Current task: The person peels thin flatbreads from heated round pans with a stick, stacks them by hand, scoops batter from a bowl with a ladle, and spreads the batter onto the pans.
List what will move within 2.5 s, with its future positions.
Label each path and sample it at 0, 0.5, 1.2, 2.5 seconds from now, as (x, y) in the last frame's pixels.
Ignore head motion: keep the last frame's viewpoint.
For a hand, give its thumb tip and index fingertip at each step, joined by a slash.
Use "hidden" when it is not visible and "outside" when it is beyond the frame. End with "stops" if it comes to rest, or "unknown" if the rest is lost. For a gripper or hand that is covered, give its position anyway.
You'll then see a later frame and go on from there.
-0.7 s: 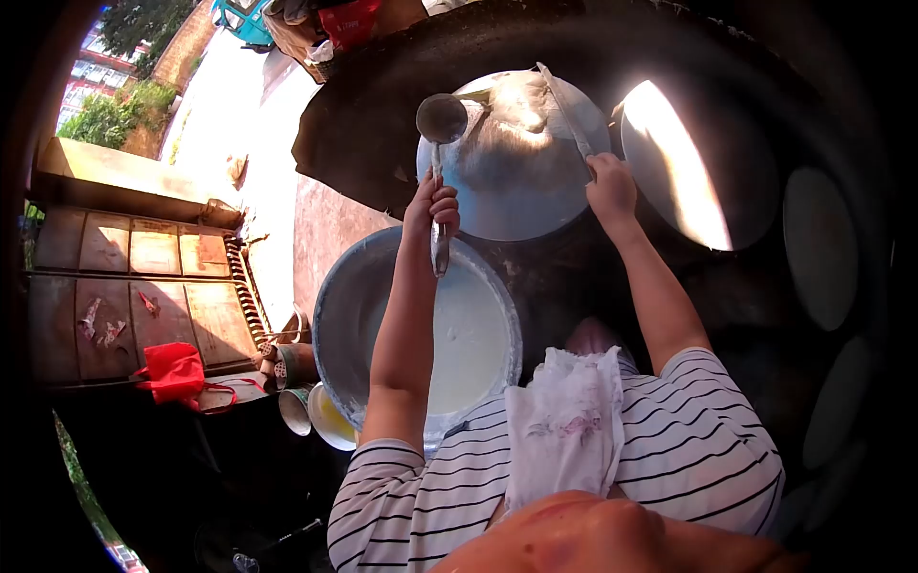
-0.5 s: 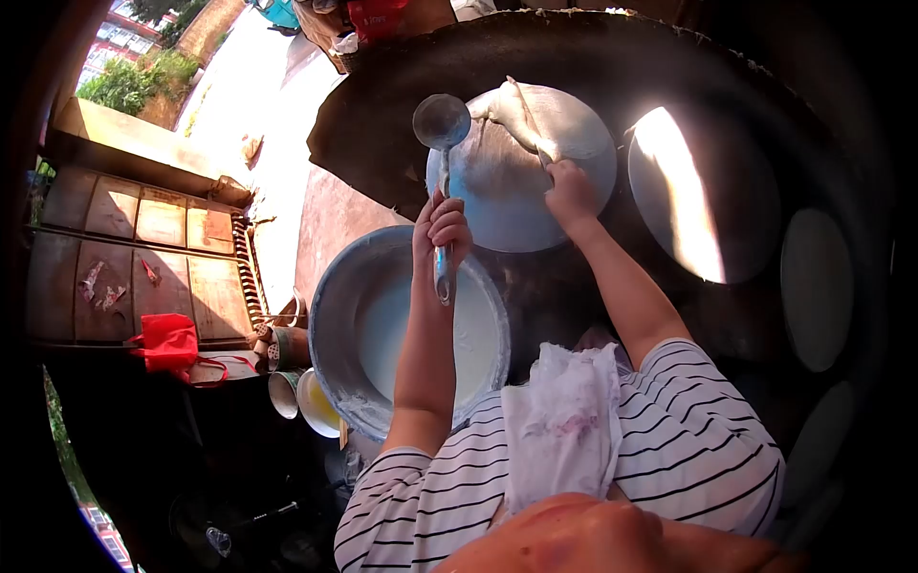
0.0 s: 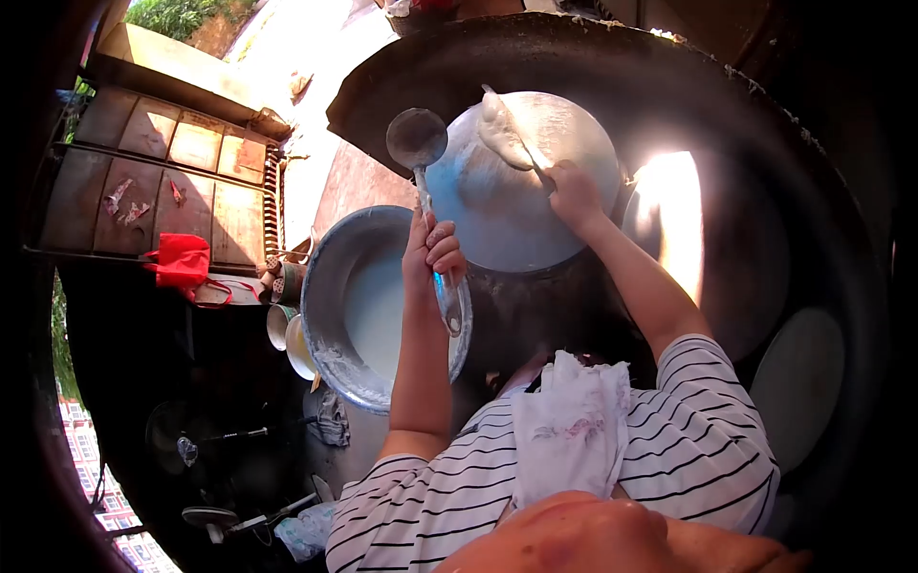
metal ladle: (425, 193) (392, 224) (385, 243) (285, 310)
thin wooden stick: (525, 146) (503, 147) (488, 162) (444, 279)
thin white flatbread: (501, 132) (477, 146) (470, 189) (471, 242)
left hand: (416, 210)/(424, 233) (392, 234)/(394, 224) (380, 249)/(389, 257) (287, 315)/(288, 340)
right hand: (563, 190)/(551, 173) (562, 178)/(553, 168) (566, 181)/(544, 173) (437, 306)/(448, 295)

